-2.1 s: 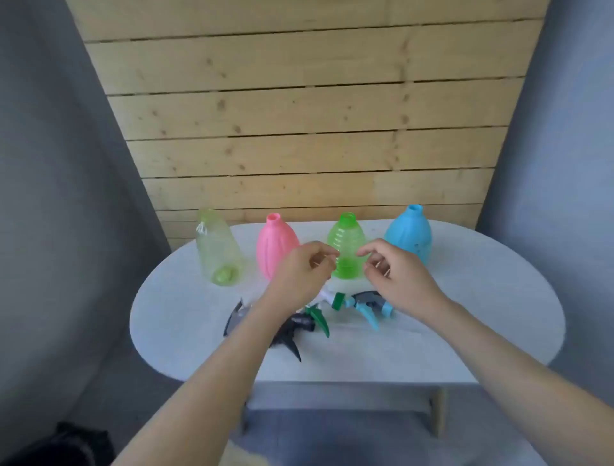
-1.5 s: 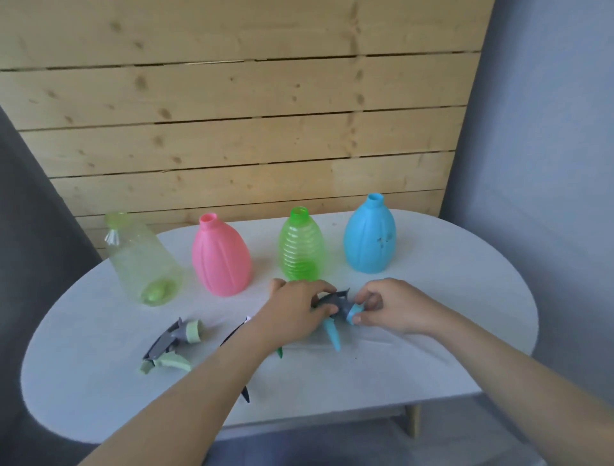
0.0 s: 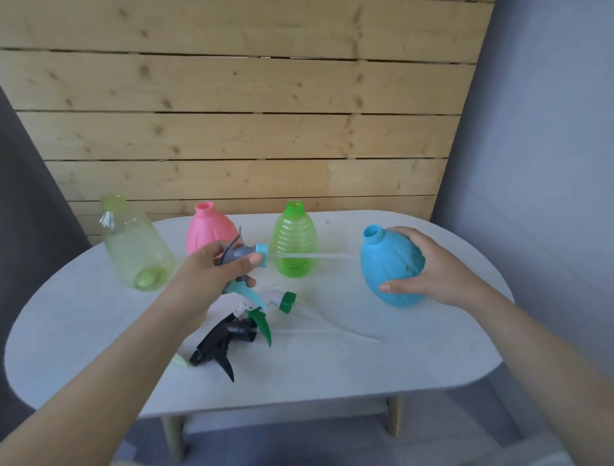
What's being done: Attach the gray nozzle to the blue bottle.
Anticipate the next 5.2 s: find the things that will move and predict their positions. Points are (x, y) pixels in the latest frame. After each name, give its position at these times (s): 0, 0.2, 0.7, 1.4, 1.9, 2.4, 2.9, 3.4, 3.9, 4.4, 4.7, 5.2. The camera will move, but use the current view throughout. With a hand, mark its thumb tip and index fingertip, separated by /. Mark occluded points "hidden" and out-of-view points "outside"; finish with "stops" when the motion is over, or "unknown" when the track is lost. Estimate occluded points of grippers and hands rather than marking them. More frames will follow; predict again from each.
blue bottle: (392, 267) (395, 276) (384, 282) (360, 313) (355, 313) (331, 274) (318, 266) (314, 272) (320, 277) (323, 286) (324, 277) (325, 281)
gray nozzle with blue trigger: (237, 259) (233, 257) (237, 261) (278, 285) (273, 293) (250, 284) (240, 284) (235, 282) (239, 284) (241, 285) (242, 279) (240, 276)
left hand: (260, 257)/(253, 252) (255, 256)/(250, 252) (259, 256)/(252, 252) (307, 295)/(300, 280) (303, 303)/(303, 290) (286, 288)/(269, 273) (271, 284)/(265, 271) (268, 285)/(261, 272) (272, 288)/(266, 275) (270, 294)/(268, 277) (272, 287)/(267, 275) (272, 287)/(265, 271)
right hand: (381, 286)/(384, 232) (384, 298)/(386, 239) (372, 303)/(369, 240) (340, 310)/(320, 271) (338, 288)/(321, 273) (356, 253)/(343, 245) (342, 281)/(346, 223) (338, 289)/(339, 233) (343, 286)/(347, 233) (347, 258)/(336, 256) (337, 296)/(340, 241) (341, 287)/(339, 260)

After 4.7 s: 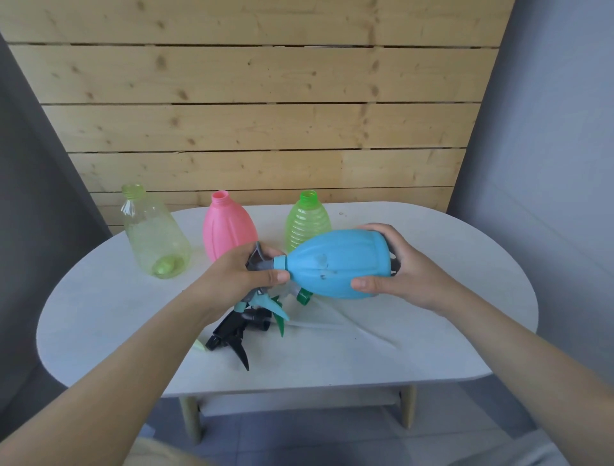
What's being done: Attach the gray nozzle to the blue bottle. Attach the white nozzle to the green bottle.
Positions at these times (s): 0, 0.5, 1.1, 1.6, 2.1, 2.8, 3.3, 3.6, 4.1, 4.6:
blue bottle: (339, 264) (340, 268) (370, 258) (391, 230) (386, 227) stops
gray nozzle with blue trigger: (257, 266) (256, 263) (305, 213) (379, 164) (386, 167) stops
ribbed green bottle: (308, 220) (308, 220) (308, 220) (308, 220) (308, 220) (308, 220) (308, 220) (294, 226) (280, 240) (385, 284)
white nozzle with green trigger: (281, 297) (281, 297) (281, 297) (281, 297) (281, 297) (289, 284) (239, 255) (213, 258) (200, 269) (212, 262)
left hand: (286, 275)/(282, 263) (287, 275)/(280, 259) (301, 236)/(293, 219) (322, 256)/(326, 256) (325, 274)/(320, 260) (321, 286)/(309, 251) (275, 251)/(255, 210) (255, 258)/(229, 215) (245, 270)/(228, 230) (249, 249)/(229, 217)
right hand: (351, 284)/(354, 230) (356, 275)/(353, 249) (364, 277)/(369, 238) (375, 238)/(399, 219) (377, 243)/(395, 212) (367, 264)/(391, 244) (330, 246)/(341, 230) (292, 239)/(316, 214) (304, 248)/(317, 208) (367, 287)/(370, 230)

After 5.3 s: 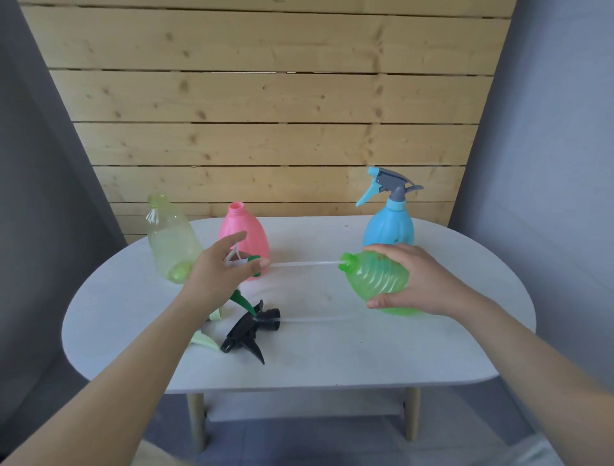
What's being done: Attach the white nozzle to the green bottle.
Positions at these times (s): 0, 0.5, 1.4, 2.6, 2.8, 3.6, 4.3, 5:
ribbed green bottle: (381, 280) (351, 285) (356, 286) (351, 279) (346, 284) (341, 268) stops
white nozzle with green trigger: (237, 266) (272, 274) (277, 285) (275, 289) (271, 287) (267, 278) (267, 279) (265, 271)
left hand: (267, 258)/(246, 229) (303, 281)/(291, 244) (311, 284)/(307, 274) (310, 296)/(302, 279) (303, 296)/(295, 279) (297, 280)/(291, 265) (300, 285)/(295, 268) (296, 281)/(294, 262)
right hand: (365, 303)/(361, 247) (342, 316)/(340, 258) (353, 269)/(341, 248) (371, 242)/(358, 269) (368, 245)/(355, 281) (358, 267)/(352, 234) (368, 245)/(353, 243) (363, 241)/(350, 256)

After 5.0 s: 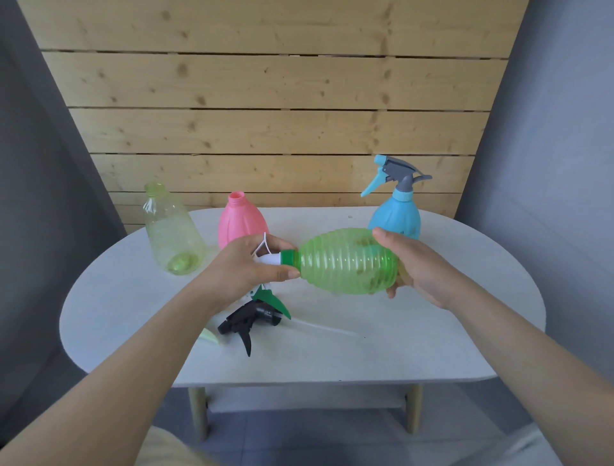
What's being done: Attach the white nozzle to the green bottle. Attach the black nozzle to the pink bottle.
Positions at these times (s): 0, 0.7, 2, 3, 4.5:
ribbed green bottle: (347, 261) (344, 258) (347, 261) (327, 234) (319, 234)
white nozzle with green trigger: (266, 263) (262, 260) (263, 259) (311, 166) (314, 180)
left hand: (298, 274)/(296, 254) (297, 271)/(291, 251) (300, 265)/(292, 253) (294, 220)/(304, 217) (264, 279)/(257, 284)
right hand: (368, 233)/(354, 248) (367, 244)/(353, 232) (361, 241)/(347, 245) (317, 239)/(342, 221) (284, 321)/(293, 320)

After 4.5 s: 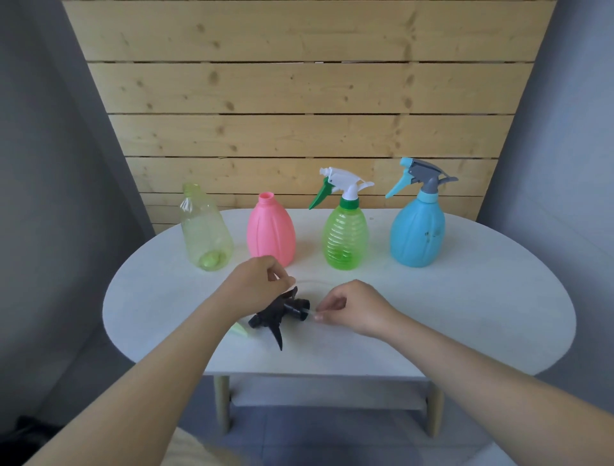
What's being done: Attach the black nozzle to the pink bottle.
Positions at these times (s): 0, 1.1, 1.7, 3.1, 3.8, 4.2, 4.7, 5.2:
pink bottle: (271, 232) (271, 232) (266, 238) (373, 277) (370, 303) (372, 320) (342, 270) (335, 262)
black nozzle: (277, 310) (189, 252) (181, 260) (236, 240) (283, 273) (280, 287) (260, 284) (256, 280)
left hand: (292, 276)/(285, 280) (213, 248)/(218, 250) (200, 246)/(208, 251) (241, 227)/(255, 231) (298, 273)/(303, 263) (318, 301)/(321, 289) (294, 270)/(295, 275) (290, 275)/(286, 269)
right hand: (311, 317)/(319, 316) (266, 245)/(297, 228) (249, 243)/(273, 208) (364, 297)/(350, 243) (351, 297)/(333, 267) (349, 299)/(324, 287) (361, 266)/(348, 240) (351, 256)/(344, 228)

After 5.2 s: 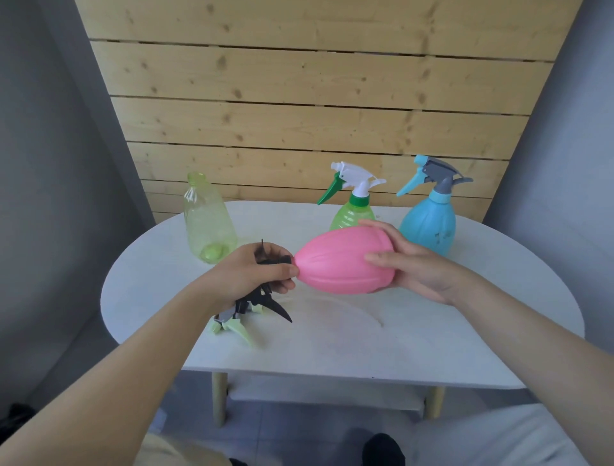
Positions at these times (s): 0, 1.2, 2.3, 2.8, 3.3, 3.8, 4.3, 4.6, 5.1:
pink bottle: (344, 260) (340, 268) (335, 276) (336, 272) (330, 271) (327, 267) (327, 264) (330, 262) (333, 286)
black nozzle: (265, 277) (258, 280) (254, 277) (256, 273) (251, 275) (248, 271) (249, 269) (246, 264) (252, 264)
left hand: (297, 272)/(293, 266) (290, 278)/(286, 267) (282, 278)/(277, 260) (282, 274)/(278, 257) (277, 276)/(274, 259) (274, 268)/(273, 254) (273, 266)/(275, 253) (275, 261)/(273, 255) (279, 274)/(282, 246)
right hand: (362, 256)/(354, 226) (362, 262)/(349, 237) (362, 244)/(339, 255) (365, 242)/(346, 252) (360, 247)/(343, 252) (353, 269)/(348, 233) (357, 268)/(345, 242) (357, 259)/(345, 236) (343, 302)/(338, 261)

